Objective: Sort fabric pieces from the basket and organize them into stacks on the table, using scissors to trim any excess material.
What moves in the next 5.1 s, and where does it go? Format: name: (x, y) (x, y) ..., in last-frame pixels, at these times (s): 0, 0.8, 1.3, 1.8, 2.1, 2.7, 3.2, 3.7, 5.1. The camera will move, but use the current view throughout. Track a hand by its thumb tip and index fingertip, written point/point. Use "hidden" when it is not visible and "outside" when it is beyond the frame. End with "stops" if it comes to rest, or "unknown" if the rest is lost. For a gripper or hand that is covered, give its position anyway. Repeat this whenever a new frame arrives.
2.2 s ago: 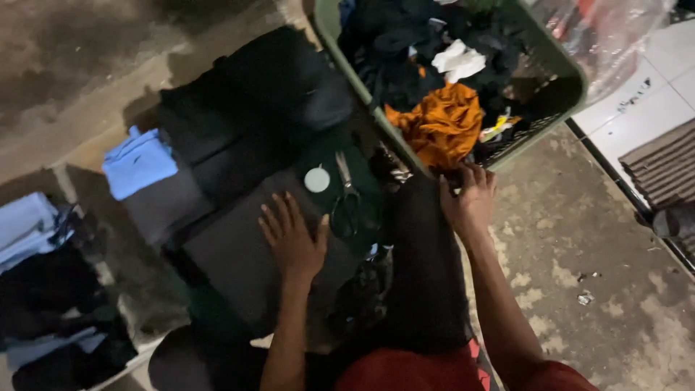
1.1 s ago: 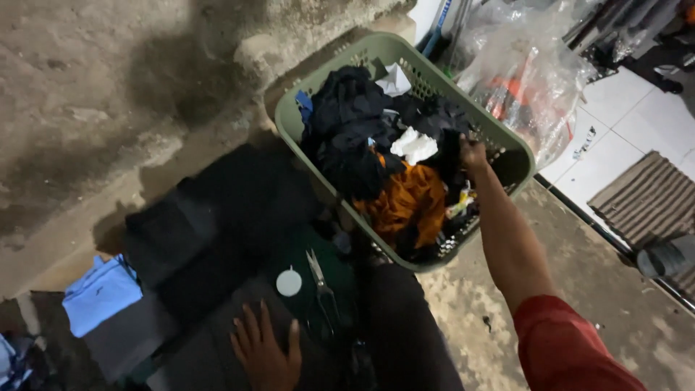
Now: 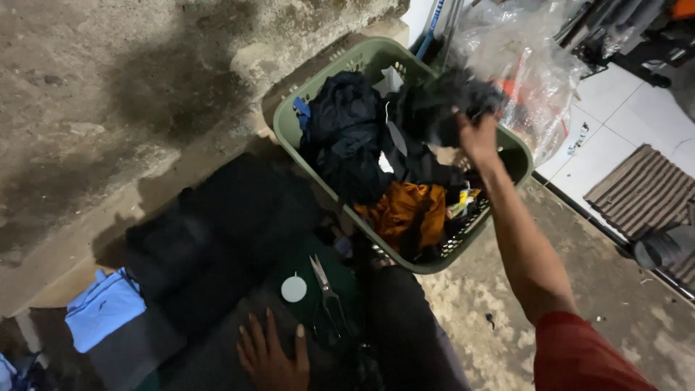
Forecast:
dark gray fabric piece: (454, 106) (508, 150) (476, 190) (430, 200) (427, 216) (447, 208) (564, 163) (573, 183) (258, 342)
dark gray curved fabric piece: hidden hidden hidden hidden hidden hidden (402, 174) (438, 218) (438, 218)
left hand: (302, 327)/(268, 313) (403, 277)/(388, 252) (425, 212)/(403, 208) (427, 194)/(412, 203) (439, 196)/(423, 216) (413, 179)/(411, 181) (360, 157)/(341, 139) (474, 211)/(450, 148) outside/(53, 336)
right hand: (456, 108)/(467, 95) (504, 161)/(535, 161) (509, 156)/(530, 131) (472, 202)/(487, 187) (429, 238)/(431, 208) (499, 177)/(480, 187) outside/(646, 129) (623, 100)/(626, 145) (390, 166)/(411, 207)

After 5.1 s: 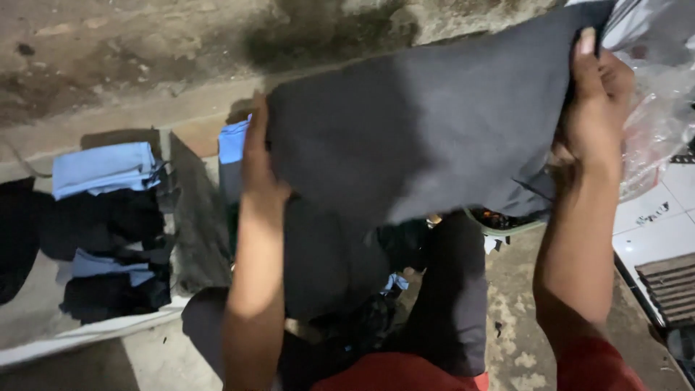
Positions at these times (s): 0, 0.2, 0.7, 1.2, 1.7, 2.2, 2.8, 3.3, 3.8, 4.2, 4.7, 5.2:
black-handled scissors: (401, 199) (401, 199) (401, 199) (401, 199) (401, 199) (414, 224) (448, 239) (436, 289) (427, 286) (419, 286) (422, 288) (425, 289)
dark gray fabric piece: (424, 136) (409, 171) (389, 179) (359, 213) (316, 226) (312, 224) (315, 216) (318, 210) (328, 212) (326, 210) (329, 211) (332, 212)
left hand: (260, 100)/(286, 90) (291, 193)/(347, 171) (357, 251)/(349, 271) (346, 266)/(356, 249) (342, 249)/(347, 232) (348, 262)/(339, 228) (350, 270)/(331, 257) (352, 272)/(331, 256) (351, 280)/(341, 245) (352, 285)/(349, 269) (350, 288)/(347, 234) (353, 289)/(350, 259)
right hand: (586, 33)/(576, 75) (485, 38)/(485, 79) (419, 68)/(435, 98) (363, 142)/(368, 154) (409, 225)/(413, 224) (402, 217)/(420, 205) (455, 260)/(434, 227) (450, 313)/(416, 281) (434, 309)/(407, 277) (423, 309)/(397, 282) (425, 313)/(429, 297) (428, 316)/(405, 288)

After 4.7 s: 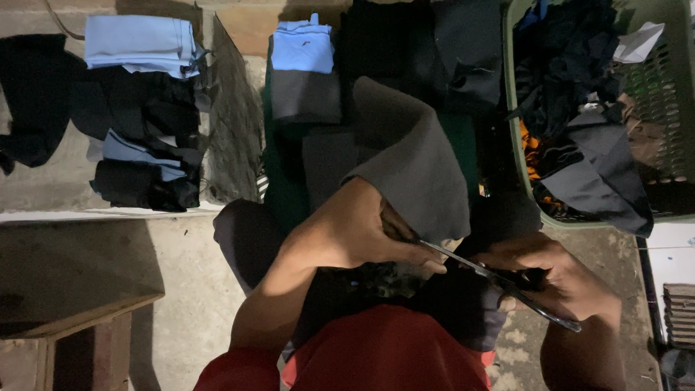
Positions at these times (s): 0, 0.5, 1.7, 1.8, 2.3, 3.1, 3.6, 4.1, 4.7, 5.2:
black-handled scissors: (497, 279) (496, 279) (478, 188) (473, 183) (460, 165) (459, 170) stops
dark gray fabric piece: (413, 163) (416, 165) (384, 162) (384, 162) (384, 162) (390, 163) (447, 167) (476, 170) (470, 171) (441, 139)
left hand: (437, 270)/(433, 199) (440, 273)/(428, 228) (363, 234)/(345, 175) (356, 237)/(343, 189) (378, 275)/(372, 251) (386, 215)/(371, 183) (419, 211)/(414, 161) (398, 154)/(404, 151) (360, 204)/(336, 198) (328, 123)/(314, 102)
right hand: (497, 309)/(500, 290) (494, 309)/(473, 271) (457, 180)/(471, 181) (465, 181)/(473, 183) (437, 180)/(464, 176) (426, 132)/(430, 121) (509, 66)/(492, 55) (564, 64)/(538, 68) (588, 55)/(609, 117) (550, 84)/(553, 137)

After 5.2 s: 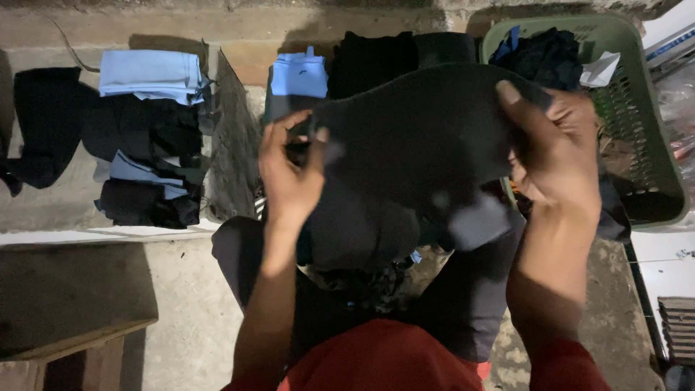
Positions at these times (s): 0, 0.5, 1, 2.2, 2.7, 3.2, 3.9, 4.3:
dark gray fabric piece: (418, 141) (429, 136) (411, 145) (392, 264) (368, 223) (361, 206) (387, 256) (360, 204)
left hand: (321, 132)/(308, 116) (388, 203)/(366, 176) (330, 160)/(300, 188) (305, 254)/(299, 271) (308, 201)/(313, 210) (307, 163)/(307, 168) (311, 263)/(300, 260) (304, 164)/(299, 186)
right hand: (504, 92)/(511, 135) (566, 99)/(492, 88) (530, 73)/(549, 145) (513, 232)/(499, 235) (409, 183)/(415, 189) (395, 147)/(400, 158) (467, 242)/(459, 229) (408, 159)/(412, 162)

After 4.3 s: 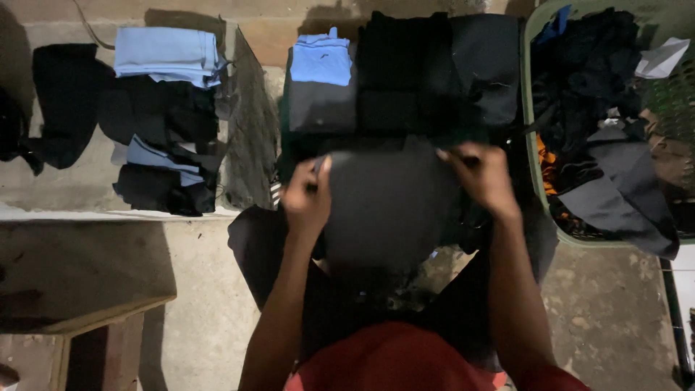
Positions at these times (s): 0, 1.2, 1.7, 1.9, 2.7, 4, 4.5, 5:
dark gray fabric piece: (386, 206) (404, 199) stops
dark gray curved fabric piece: (619, 198) (634, 188) (653, 168) (685, 154) outside (517, 159) (442, 133) (399, 126)
left hand: (327, 161)/(321, 183) (390, 185)/(367, 151) (409, 180)/(388, 141) (545, 187)/(536, 161) (666, 187)/(644, 143) (433, 169)/(438, 158) (349, 155)/(352, 136) (311, 142)/(321, 117)
right hand: (440, 157)/(444, 161) (573, 191)/(612, 182) outside outside outside (624, 92)/(625, 103) (530, 64)/(521, 75) (479, 95)/(471, 90)

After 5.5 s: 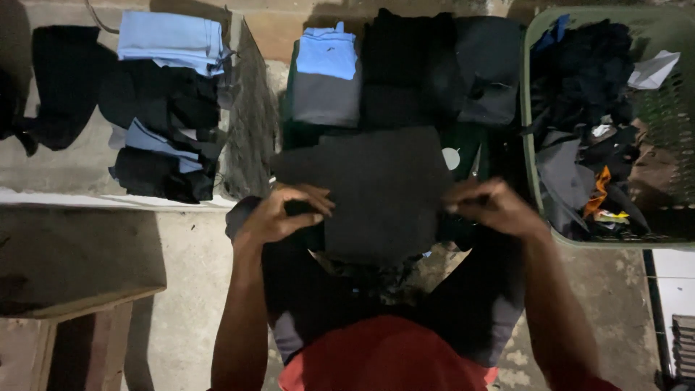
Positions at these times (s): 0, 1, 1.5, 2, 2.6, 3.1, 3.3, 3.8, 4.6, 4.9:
black-handled scissors: (475, 174) (475, 174) (475, 174) (483, 179) (427, 266) (393, 280) (386, 284) (389, 285) (405, 279) (401, 279)
left hand: (324, 217)/(329, 206) (291, 173)/(282, 177) (329, 255)/(354, 263) (338, 254)/(341, 251) (337, 254)/(337, 253) (346, 258)/(333, 248) (351, 255)/(338, 247) (345, 257)/(343, 253) (353, 255)/(341, 247) (348, 252)/(341, 248)
right hand: (448, 211)/(442, 204) (388, 226)/(395, 210) (455, 195)/(480, 184) (468, 186)/(495, 175) (427, 280)/(425, 271) (395, 297)/(386, 273) (391, 304)/(383, 281) (391, 298)/(384, 278) (406, 288)/(398, 279) (400, 288)/(391, 277)

